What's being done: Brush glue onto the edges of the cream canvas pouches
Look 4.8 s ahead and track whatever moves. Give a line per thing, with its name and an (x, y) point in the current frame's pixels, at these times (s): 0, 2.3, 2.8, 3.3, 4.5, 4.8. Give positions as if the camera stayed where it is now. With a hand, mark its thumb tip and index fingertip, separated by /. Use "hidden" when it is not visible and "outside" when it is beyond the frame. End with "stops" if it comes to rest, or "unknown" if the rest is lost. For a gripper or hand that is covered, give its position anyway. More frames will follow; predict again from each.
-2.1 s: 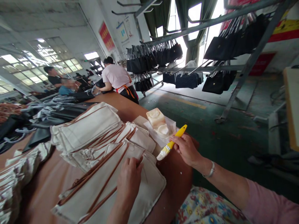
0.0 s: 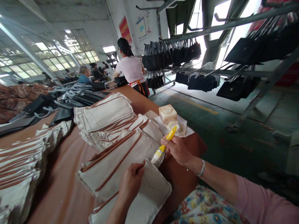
yellow-handled glue brush: (164, 146) hidden hidden (173, 143) (184, 130) (192, 123)
cream canvas pouch with brown trim: (138, 199) outside outside hidden hidden hidden
cream canvas pouch with brown trim: (117, 163) (117, 163) (117, 163) (117, 163) (135, 151) (133, 160)
left hand: (144, 167)/(146, 167) outside outside (100, 160)/(98, 155) (147, 148)/(148, 149) (151, 149)/(149, 149)

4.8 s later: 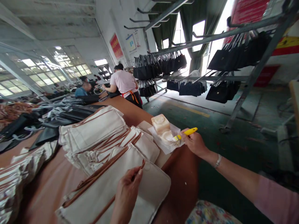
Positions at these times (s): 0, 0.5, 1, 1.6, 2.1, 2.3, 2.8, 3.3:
yellow-handled glue brush: (184, 134) (163, 149) (169, 149) (173, 160) (202, 135) (187, 151) (159, 147) (160, 145)
cream canvas pouch with brown trim: (121, 190) (127, 196) (151, 210) outside (132, 203) (127, 196) (130, 193) (132, 193)
left hand: (144, 169)/(144, 167) (148, 178)/(151, 174) (156, 192)/(158, 188) (165, 194)/(164, 201) (120, 189)/(120, 205) (131, 181)/(127, 188) (146, 165)/(147, 165) (152, 170)/(154, 169)
right hand: (181, 134)/(180, 136) (161, 147)/(163, 149) (166, 145)/(168, 150) (171, 150)/(173, 155) (204, 127)/(204, 133) (188, 143)/(189, 148) (157, 141)/(158, 147) (159, 140)/(161, 147)

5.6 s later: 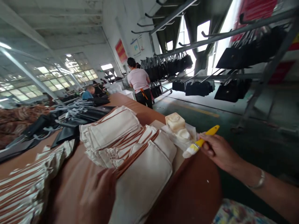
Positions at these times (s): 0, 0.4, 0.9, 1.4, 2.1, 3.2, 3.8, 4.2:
yellow-handled glue brush: (201, 142) (215, 128) (193, 125) (203, 131) (199, 132) (229, 129) (195, 140) (187, 139)
cream canvas pouch with brown trim: (140, 180) (148, 171) (162, 171) (157, 177) (166, 186) hidden (158, 190) (160, 189)
left hand: (115, 175)/(115, 169) (149, 147)/(145, 149) (161, 159)/(161, 165) (170, 156)/(167, 156) (182, 170)/(179, 172) unknown
right hand: (200, 135)/(203, 142) (216, 124)/(213, 128) (190, 126)/(188, 128) (203, 129)/(199, 133) (198, 130)/(196, 136) (231, 122)/(228, 128) (195, 134)/(197, 142) (185, 134)/(187, 142)

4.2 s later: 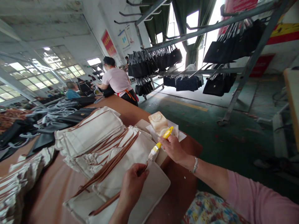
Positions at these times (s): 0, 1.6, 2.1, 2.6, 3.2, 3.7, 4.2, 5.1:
yellow-handled glue brush: (160, 144) hidden hidden (173, 143) (190, 130) (171, 125) (182, 131) (165, 133)
cream canvas pouch with brown trim: (133, 196) outside outside hidden hidden hidden hidden hidden
cream canvas pouch with brown trim: (112, 171) (112, 171) (112, 171) (112, 171) (130, 164) (132, 164) (132, 166) (140, 175)
left hand: (149, 170)/(148, 170) outside outside (93, 184)/(95, 178) (139, 138)/(135, 138) (137, 141)/(136, 142) (139, 145)/(137, 141) (153, 156)/(153, 154)

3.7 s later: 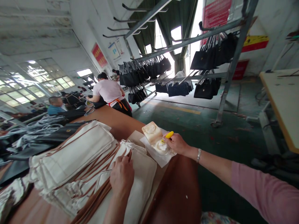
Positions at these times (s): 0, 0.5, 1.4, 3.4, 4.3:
yellow-handled glue brush: (167, 137) (178, 145) (160, 152) (185, 159) (157, 157)
cream canvas pouch with brown trim: (126, 190) (125, 195) (134, 212) outside outside
left hand: (130, 160)/(129, 161) (133, 165)/(130, 160) (148, 180)/(149, 176) (107, 206)/(108, 212) (147, 194)/(149, 185)
right hand: (163, 139)/(163, 141) (174, 147)/(171, 147) (159, 145)/(162, 153) (185, 152)/(185, 156) (154, 151)/(159, 159)

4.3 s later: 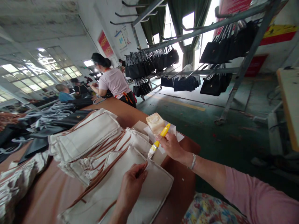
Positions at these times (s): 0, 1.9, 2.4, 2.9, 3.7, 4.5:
yellow-handled glue brush: (159, 141) hidden hidden (181, 147) (165, 130) (165, 139)
cream canvas pouch with brown trim: (128, 190) hidden outside hidden hidden hidden
cream canvas pouch with brown trim: hidden (112, 200) (112, 200) (112, 200) (127, 179) (130, 189)

